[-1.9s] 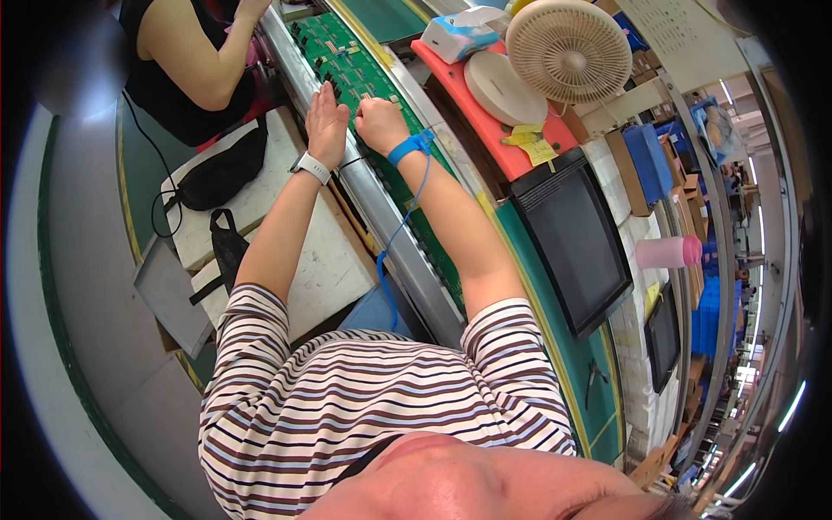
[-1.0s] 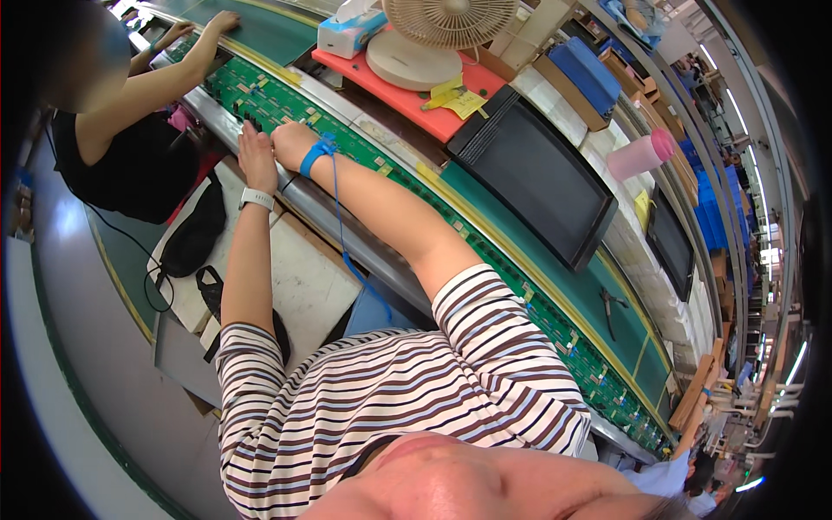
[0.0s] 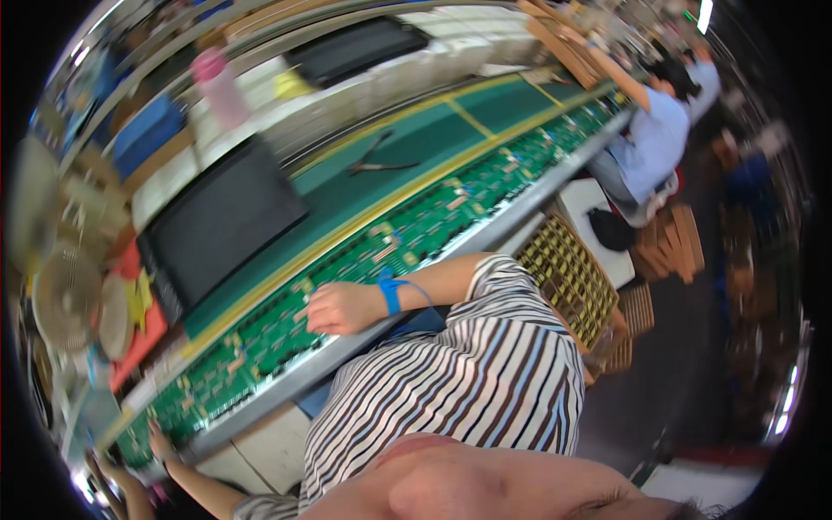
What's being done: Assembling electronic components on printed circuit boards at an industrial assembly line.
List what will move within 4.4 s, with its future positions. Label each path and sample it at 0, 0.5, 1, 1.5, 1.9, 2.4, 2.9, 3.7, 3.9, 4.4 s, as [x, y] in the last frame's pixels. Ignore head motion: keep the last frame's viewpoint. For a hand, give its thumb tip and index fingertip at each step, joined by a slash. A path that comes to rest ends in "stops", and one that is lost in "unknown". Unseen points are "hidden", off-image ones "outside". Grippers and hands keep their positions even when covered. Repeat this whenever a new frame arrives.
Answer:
left hand: [161, 427]/[149, 418] [140, 434]/[161, 444] [149, 434]/[140, 439] [145, 425]/[144, 437] [150, 422]/[149, 434] [161, 416]/[161, 433] [174, 409]/[173, 425] [188, 408]/[175, 417] stops
right hand: [320, 333]/[316, 329] [318, 346]/[314, 343] [320, 336]/[315, 335] [316, 332]/[311, 329] [319, 336]/[316, 333] [321, 331]/[315, 330] [273, 304]/[271, 304] [167, 297]/[159, 271] [169, 293]/[160, 269] [177, 292]/[161, 279]

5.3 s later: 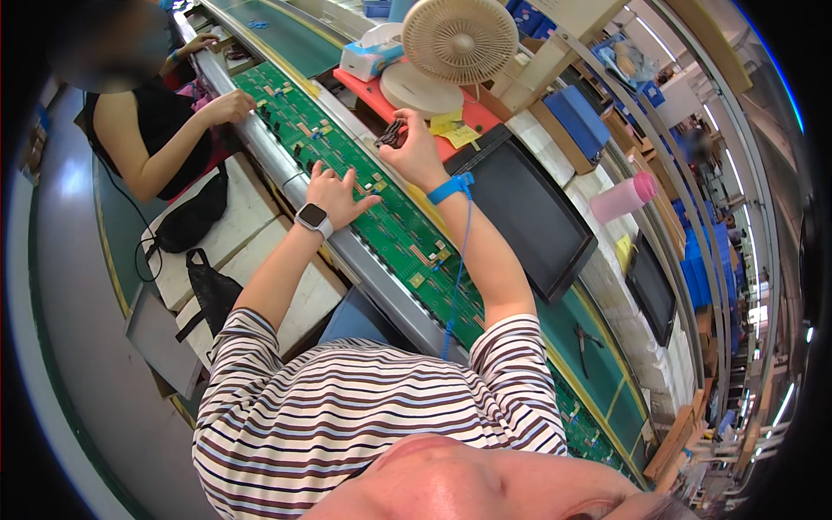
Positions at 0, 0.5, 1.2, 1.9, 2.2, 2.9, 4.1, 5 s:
first bunch of black electronic components: [391, 133] [338, 137] [303, 134] [251, 145] [251, 143] [261, 104] hidden hidden
second bunch of black electronic components: hidden hidden hidden hidden hidden hidden [463, 179] [436, 165]
left hand: [376, 199]/[350, 171] [379, 203]/[354, 180] [374, 203]/[365, 174] [325, 174]/[347, 172] [330, 182]/[346, 172] [368, 199]/[350, 176] [394, 243]/[380, 213] [426, 180]/[430, 158]
right hand: [384, 147]/[399, 116] [333, 153]/[346, 118] [300, 149]/[312, 115] [253, 157]/[259, 129] [253, 151]/[255, 125] [346, 142]/[352, 117] [454, 189]/[466, 166] [420, 182]/[439, 154]

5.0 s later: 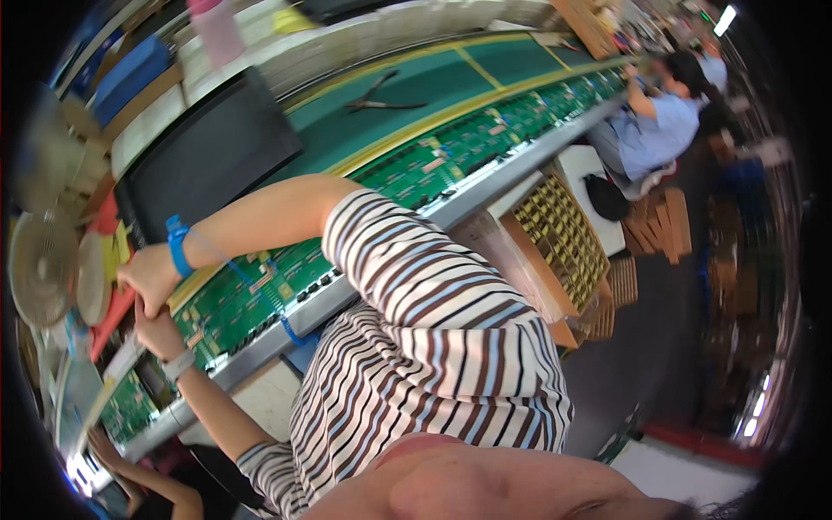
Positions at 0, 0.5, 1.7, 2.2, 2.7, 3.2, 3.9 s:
second bunch of black electronic components: [142, 284] [131, 318] [199, 297] [209, 286] [205, 287] [203, 300] [204, 297]
left hand: [158, 292]/[140, 284] [136, 309]/[135, 298] [206, 285]/[207, 280] [214, 276]/[216, 270] [211, 280]/[212, 273] [211, 289]/[210, 286] [211, 288]/[211, 283]
right hand: [153, 314]/[132, 284] [144, 311]/[132, 289] [242, 246]/[238, 252] [230, 278]/[219, 267] [218, 267]/[215, 266] [231, 251]/[228, 257] [235, 257]/[229, 260]

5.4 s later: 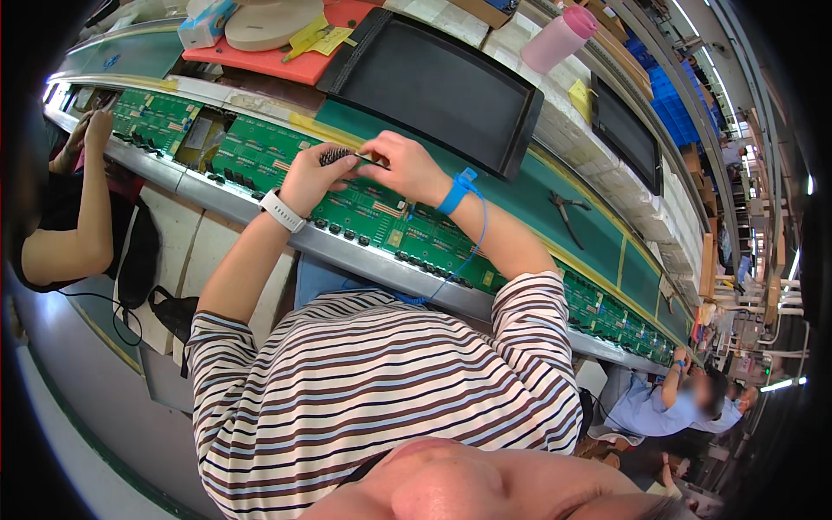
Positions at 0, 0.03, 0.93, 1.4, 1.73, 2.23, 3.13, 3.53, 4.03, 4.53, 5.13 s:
second bunch of black electronic components: [335, 156] [336, 156] [320, 152] [322, 151] [323, 147] [304, 144] [318, 141] [295, 141] [296, 142] [307, 140] [272, 139]
left hand: [354, 159]/[352, 156] [354, 157]/[353, 155] [335, 152]/[342, 149] [337, 148]/[342, 145] [338, 145]/[343, 143] [323, 141]/[328, 146] [327, 141]/[331, 133] [314, 137]/[311, 128] [312, 136]/[309, 128] [323, 135]/[322, 126] [294, 129]/[294, 125]
right hand: [369, 171]/[367, 160] [366, 170]/[365, 158] [372, 153]/[364, 154] [345, 160]/[345, 150] [345, 146]/[345, 142] [358, 148]/[352, 147] [337, 140]/[333, 137] [346, 143]/[338, 142] [343, 144]/[337, 143] [331, 151]/[333, 144] [330, 127]/[325, 126]

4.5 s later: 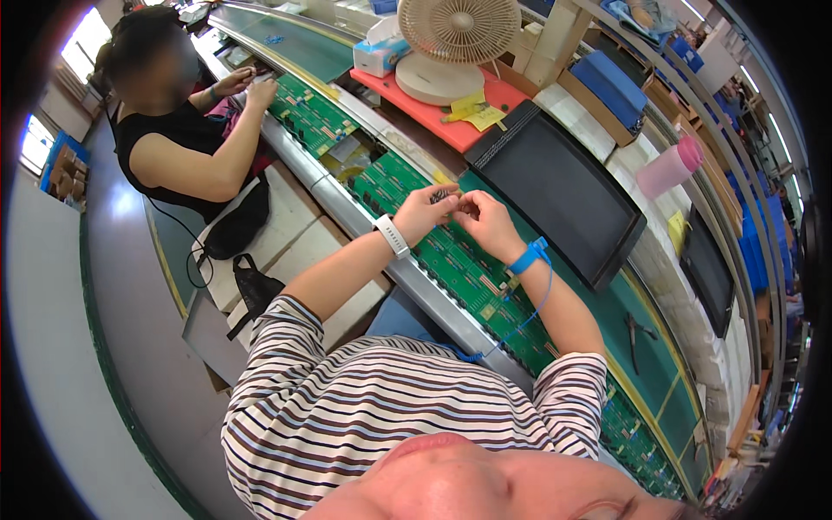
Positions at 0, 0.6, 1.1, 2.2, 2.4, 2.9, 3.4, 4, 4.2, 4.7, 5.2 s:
second bunch of black electronic components: [441, 196] [412, 183] [411, 185] [382, 161] [385, 167] [383, 166] [385, 165] [400, 167] [388, 166] [408, 168] [425, 174]
left hand: [456, 197]/[456, 189] [434, 183]/[433, 178] [428, 186]/[430, 188] [400, 155]/[405, 160] [405, 164]/[402, 166] [395, 164]/[401, 160] [396, 164]/[402, 157] [411, 167]/[414, 157] [403, 162]/[401, 152] [421, 169]/[415, 154] [431, 176]/[426, 159]
right hand: [457, 214]/[461, 208] [462, 193]/[457, 190] [454, 204]/[451, 205] [442, 178]/[438, 178] [438, 180]/[432, 180] [439, 183]/[433, 183] [432, 188]/[431, 186] [412, 171]/[408, 170] [429, 168]/[425, 165] [437, 169]/[435, 169] [441, 175]/[439, 171]

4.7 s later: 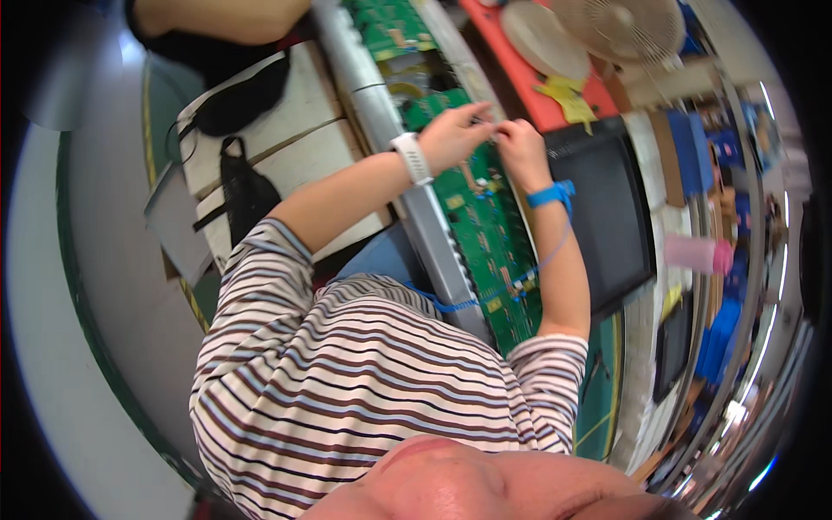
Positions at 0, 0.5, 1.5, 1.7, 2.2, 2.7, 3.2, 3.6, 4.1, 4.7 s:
second bunch of black electronic components: [476, 120] [498, 139] [489, 195] [473, 198] [452, 160] [463, 104] hidden hidden hidden hidden
left hand: [493, 129]/[490, 107] [507, 147]/[504, 122] [504, 205]/[519, 170] [493, 208]/[510, 176] [476, 171]/[489, 141] [477, 107]/[474, 92] [463, 100]/[457, 80] [465, 95]/[460, 76] [470, 101]/[463, 75] [317, 108]/[322, 87]
right hand: [502, 133]/[497, 130] [503, 141]/[502, 135] [500, 137]/[495, 132] [494, 136]/[489, 133] [486, 137]/[481, 133] [474, 112]/[470, 105] [484, 122]/[474, 118] [472, 124]/[468, 117] [474, 104]/[470, 103] [476, 108]/[471, 108]

